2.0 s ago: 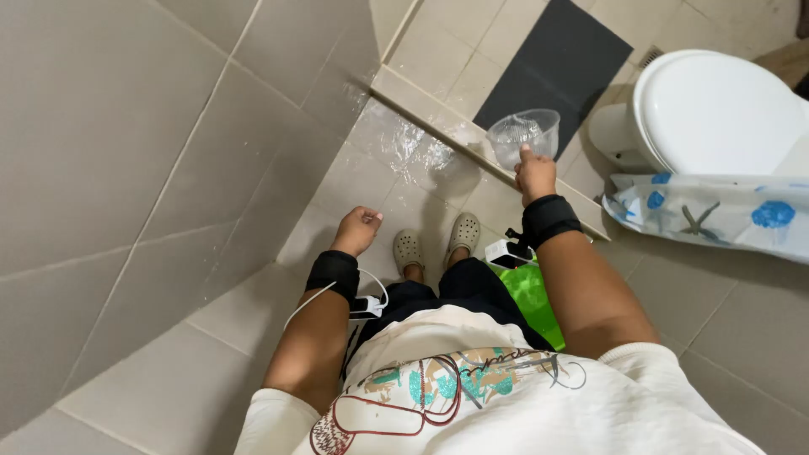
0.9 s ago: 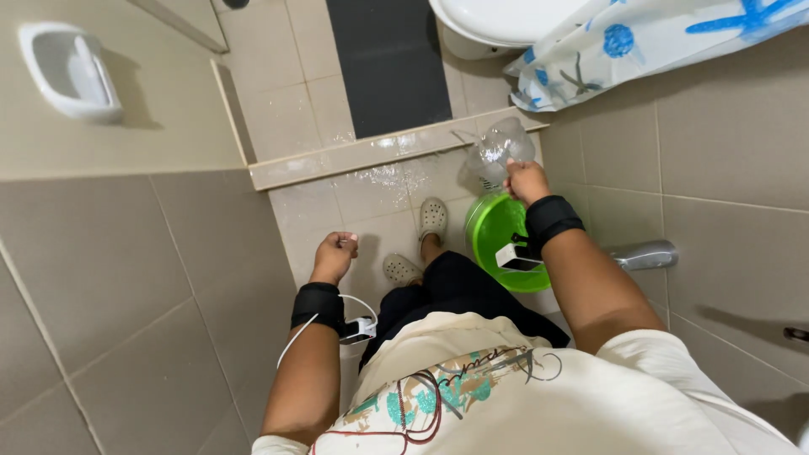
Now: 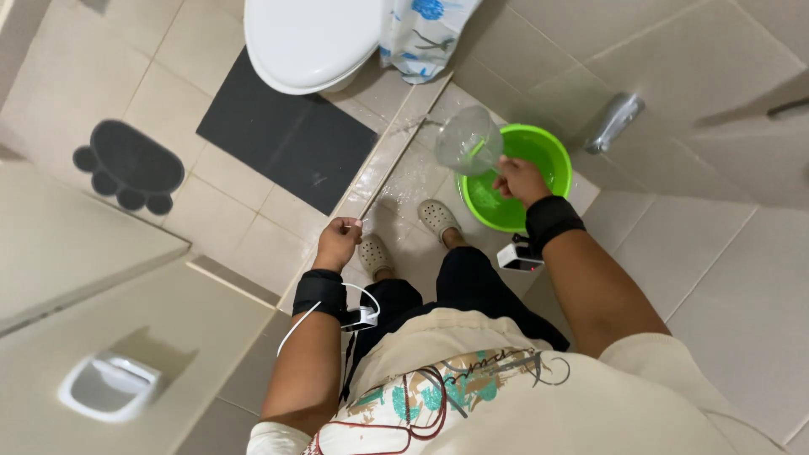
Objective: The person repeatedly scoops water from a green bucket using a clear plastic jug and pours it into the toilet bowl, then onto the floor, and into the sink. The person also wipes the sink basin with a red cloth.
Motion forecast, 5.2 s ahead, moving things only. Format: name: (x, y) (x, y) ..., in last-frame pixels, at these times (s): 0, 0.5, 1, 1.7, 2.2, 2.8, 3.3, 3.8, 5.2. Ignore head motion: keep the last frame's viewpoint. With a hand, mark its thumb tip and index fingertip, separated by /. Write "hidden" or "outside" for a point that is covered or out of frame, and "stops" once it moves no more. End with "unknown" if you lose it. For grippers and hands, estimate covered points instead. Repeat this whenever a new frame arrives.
clear plastic jug with long handle: (469, 140) (521, 205) (498, 169) (490, 167) (487, 50) (444, 186) (473, 50) (496, 165) (509, 183)
left hand: (360, 222)/(357, 225) (388, 237)/(384, 235) (405, 225)/(399, 225) (422, 198)/(415, 201) (361, 184)/(354, 187) (345, 177)/(339, 178) (346, 177)/(339, 177) (376, 189)/(371, 188) (413, 211)/(406, 211)
right hand: (501, 158)/(496, 167) (522, 227)/(519, 236) (501, 194)/(507, 200) (513, 189)/(528, 203) (503, 85)/(509, 107) (469, 187)/(479, 201) (501, 97)/(497, 113) (518, 179)/(514, 202) (540, 202)/(535, 221)

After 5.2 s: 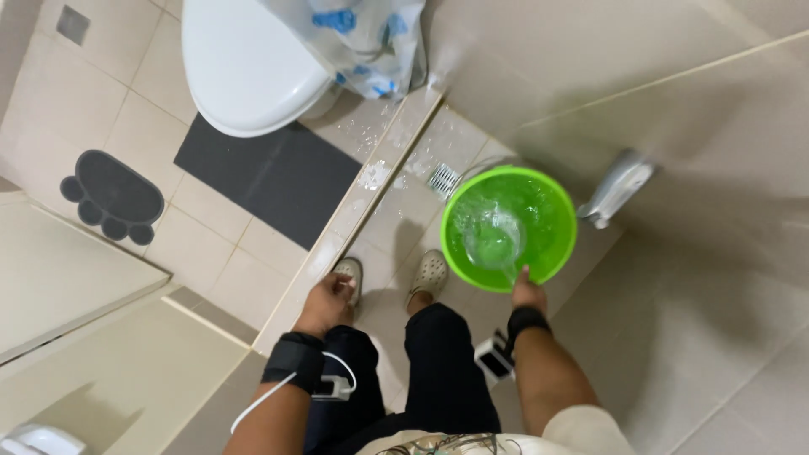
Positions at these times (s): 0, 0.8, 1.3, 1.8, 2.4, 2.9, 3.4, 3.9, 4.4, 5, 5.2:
clear plastic jug with long handle: (492, 236) (465, 201) (228, 62) (221, 252) (115, 297) (30, 92) (163, 62) (130, 117) (145, 109) (108, 118) (136, 56)
white shower curtain with blue sea print: (364, 44) (364, 44) outside outside outside outside stops
left hand: (353, 284)/(349, 280) (236, 34)/outside outside (179, 78)/(218, 67) (161, 199)/(192, 116) outside outside outside outside outside outside
right hand: (526, 265)/(523, 284) (501, 273)/(512, 290) (255, 218)/(251, 286) (206, 352)/(193, 384) (94, 391)/(79, 420) (14, 185)/outside (129, 126)/(113, 139) (111, 167)/(93, 177) (108, 160)/(102, 161) (108, 142)/(90, 150) (121, 89)/(120, 98)

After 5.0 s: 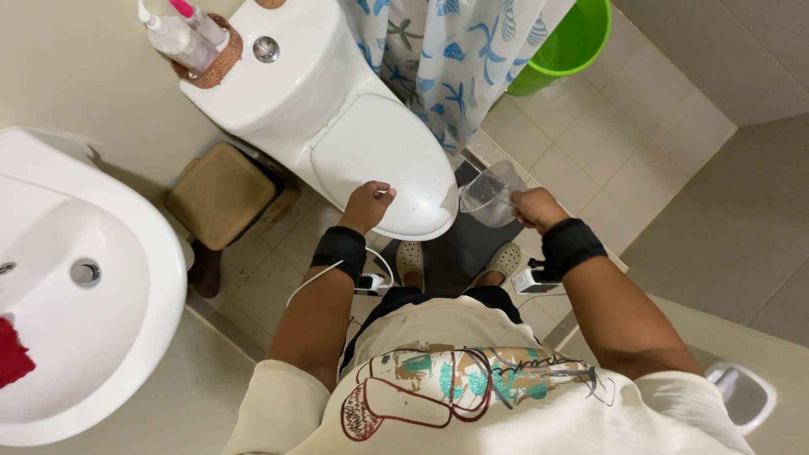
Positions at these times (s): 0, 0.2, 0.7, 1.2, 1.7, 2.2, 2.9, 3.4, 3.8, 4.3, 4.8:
clear plastic jug with long handle: (493, 193) (471, 147) (464, 66) (480, 134) (497, 62) (525, 24) (566, 117) (583, 96) (601, 38) (569, 21) (557, 31)
white shower curtain with blue sea print: (455, 61) (455, 61) (455, 61) (455, 61) outside outside outside outside (400, 14) (399, 60) (406, 88)
left hand: (395, 193)/(387, 190) (385, 192)/(378, 189) (381, 190)/(374, 188) (389, 94)/(380, 83) outside (480, 25)/outside (507, 37)/(482, 17) (448, 55)/(421, 45) (454, 84)/(441, 73) (442, 122)/(431, 112) (443, 166)/(433, 155)
right hand: (511, 193)/(512, 208) (491, 157)/(493, 165) (496, 104)/(496, 116) (519, 164)/(513, 172) (550, 128)/(536, 130) (570, 107)/(553, 110) (605, 180)/(591, 183) (621, 147)/(600, 155) (622, 77)/(608, 89) (574, 47)/(571, 55) (555, 52)/(559, 68)

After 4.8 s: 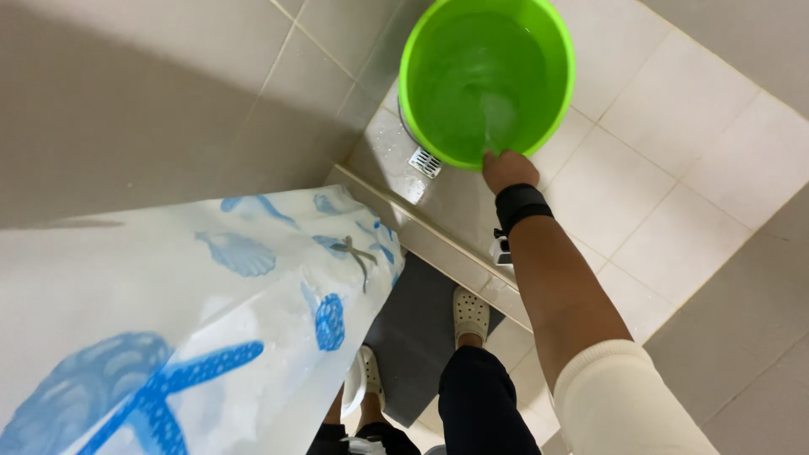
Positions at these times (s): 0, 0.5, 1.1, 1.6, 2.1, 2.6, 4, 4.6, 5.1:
clear plastic jug with long handle: (487, 114) (505, 164) outside outside outside outside outside outside outside
white shower curtain with blue sea print: (202, 322) outside outside stops
left hand: (309, 384)/(293, 367) (281, 383)/(259, 357) outside/(144, 451) (225, 371)/(240, 357) (110, 394)/(115, 355) (178, 445)/(187, 404) outside outside outside
right hand: (486, 152)/(500, 167) (529, 238)/(522, 268) outside outside outside outside outside outside outside

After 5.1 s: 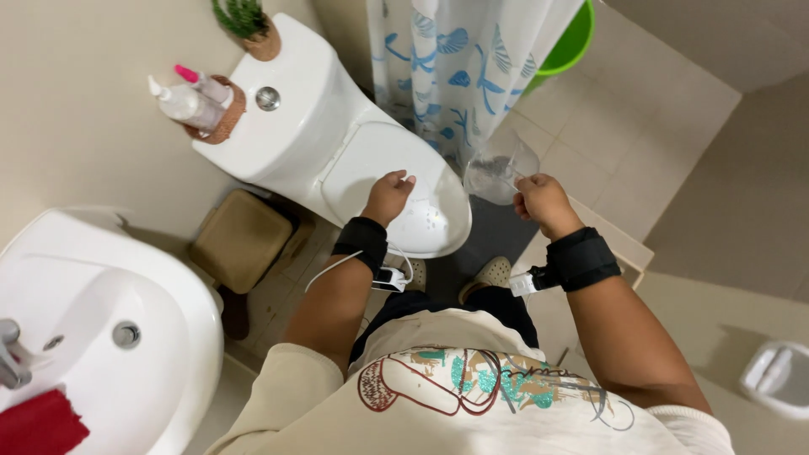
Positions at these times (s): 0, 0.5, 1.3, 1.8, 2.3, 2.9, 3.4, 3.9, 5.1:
clear plastic jug with long handle: (501, 171) (524, 143) (477, 206) (359, 133) (295, 71) (328, 122) (338, 104) (472, 164) (590, 65)
left hand: (414, 180)/(405, 174) (421, 184)/(413, 178) (385, 248)/(372, 247) (327, 193)/(322, 192) (299, 192)/(296, 193) (312, 196)/(310, 197) (327, 200)/(325, 200) (398, 209)/(389, 211) (527, 148)/(514, 150)
right hand: (517, 178)/(515, 189) (587, 153)/(568, 164) (517, 195)/(517, 208) (421, 138)/(416, 151) (323, 97)/(335, 98) (362, 130)/(373, 144) (383, 130)/(391, 131) (527, 148)/(522, 162) (607, 89)/(607, 105)

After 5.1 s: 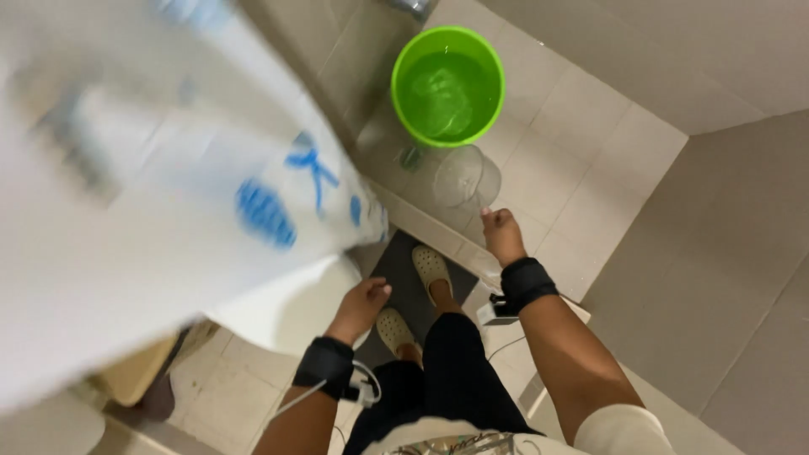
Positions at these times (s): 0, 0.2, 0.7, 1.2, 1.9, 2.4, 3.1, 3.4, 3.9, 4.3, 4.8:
clear plastic jug with long handle: (466, 179) (467, 126) (452, 105) (444, 107) outside outside (576, 25) (525, 119) (397, 264) (294, 384) outside
left hand: (387, 289)/(383, 280) (403, 262)/(398, 258) (406, 245)/(403, 248) (419, 224)/(409, 215) outside outside (457, 139)/(437, 119) (423, 209)/(407, 187) (348, 317)/(335, 298) outside/(252, 450) outside
right hand: (483, 209)/(488, 223) (479, 165)/(486, 176) (466, 141)/(473, 139) (468, 128)/(465, 155) (542, 70)/(524, 105) (569, 12)/(538, 61) (631, 109)/(596, 150) (603, 170)/(592, 207) (483, 255)/(501, 275) (362, 368)/(391, 377) outside

